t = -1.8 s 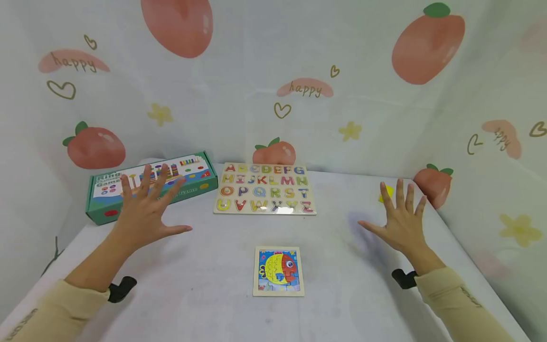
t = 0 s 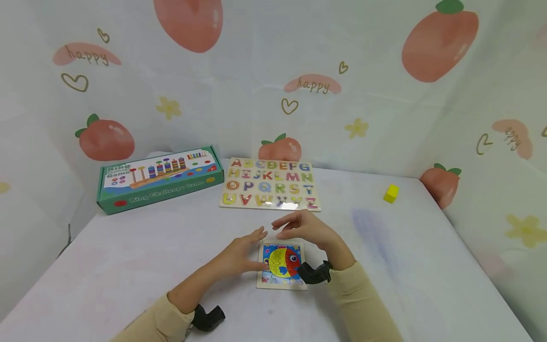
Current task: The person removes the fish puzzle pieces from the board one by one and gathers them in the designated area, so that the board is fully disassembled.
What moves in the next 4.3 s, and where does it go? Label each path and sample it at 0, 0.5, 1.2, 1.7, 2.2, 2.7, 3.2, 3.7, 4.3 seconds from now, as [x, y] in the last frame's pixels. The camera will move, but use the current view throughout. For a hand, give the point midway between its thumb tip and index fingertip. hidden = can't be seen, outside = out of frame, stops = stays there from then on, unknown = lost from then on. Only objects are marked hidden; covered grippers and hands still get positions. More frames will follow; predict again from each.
right hand: [272, 232] [263, 246] [265, 252] stops

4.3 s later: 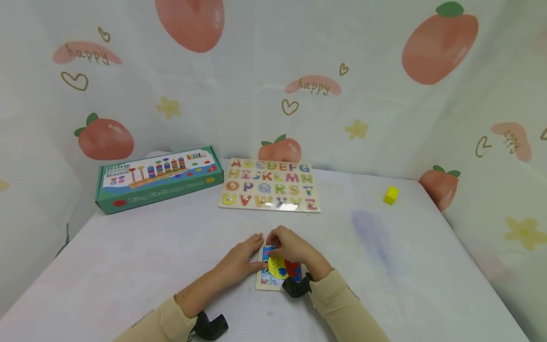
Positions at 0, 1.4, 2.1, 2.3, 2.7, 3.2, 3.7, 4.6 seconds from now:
blue corner puzzle piece with pink spot: [268, 251] [288, 244] [319, 244] [320, 245] [320, 246] [320, 247] [319, 248] hidden
right hand: [265, 251] [287, 241] [318, 242] [319, 243] [318, 244] [318, 243] [303, 240] [279, 253]

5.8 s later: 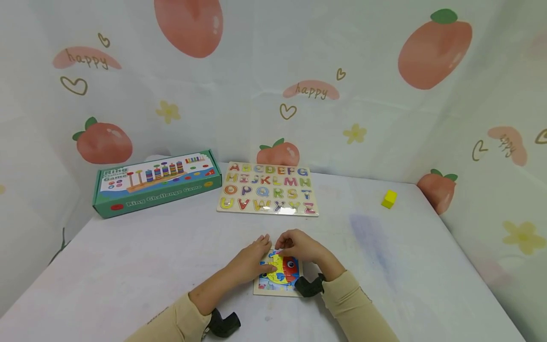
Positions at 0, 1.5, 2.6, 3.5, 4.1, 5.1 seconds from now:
yellow, red and blue edge puzzle piece: [278, 256] [278, 255] [317, 250] [336, 251] stops
right hand: [274, 254] [278, 252] [316, 245] [336, 248] stops

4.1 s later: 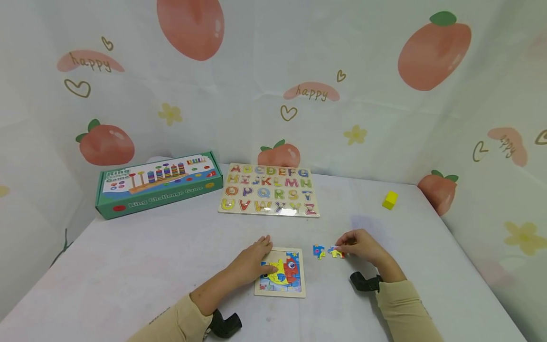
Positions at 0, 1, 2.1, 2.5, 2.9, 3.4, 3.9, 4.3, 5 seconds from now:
right hand: [335, 250] [334, 250] [297, 252] [291, 258] stops

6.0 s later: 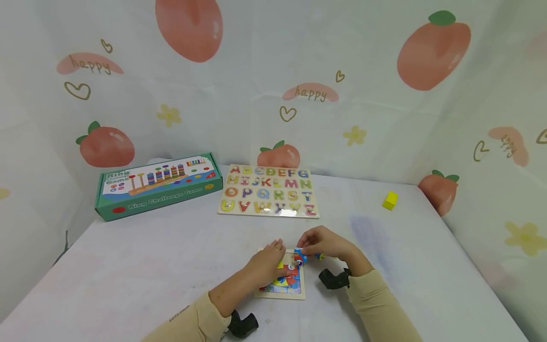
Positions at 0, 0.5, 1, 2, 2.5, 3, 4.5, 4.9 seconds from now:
blue and red corner puzzle piece: [300, 256] [317, 252] [339, 255] [357, 254] stops
right hand: [297, 254] [314, 249] [336, 251] [356, 250] [354, 252] [354, 252] [338, 245] [311, 247]

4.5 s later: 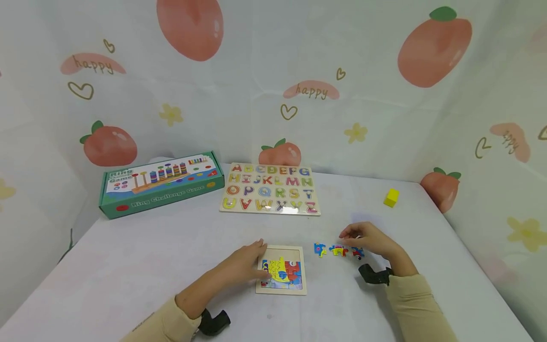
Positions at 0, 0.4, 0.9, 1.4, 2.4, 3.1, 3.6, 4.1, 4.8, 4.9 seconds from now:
yellow and blue fish-tail puzzle piece: [268, 267] [268, 267] [268, 267] [268, 267] [268, 267] [269, 268] [269, 267] [275, 262] [310, 264] [314, 266]
right hand: [339, 243] [312, 245] [274, 249] [261, 255] [264, 266] [265, 266] [266, 264] [271, 259] [308, 261] [312, 263]

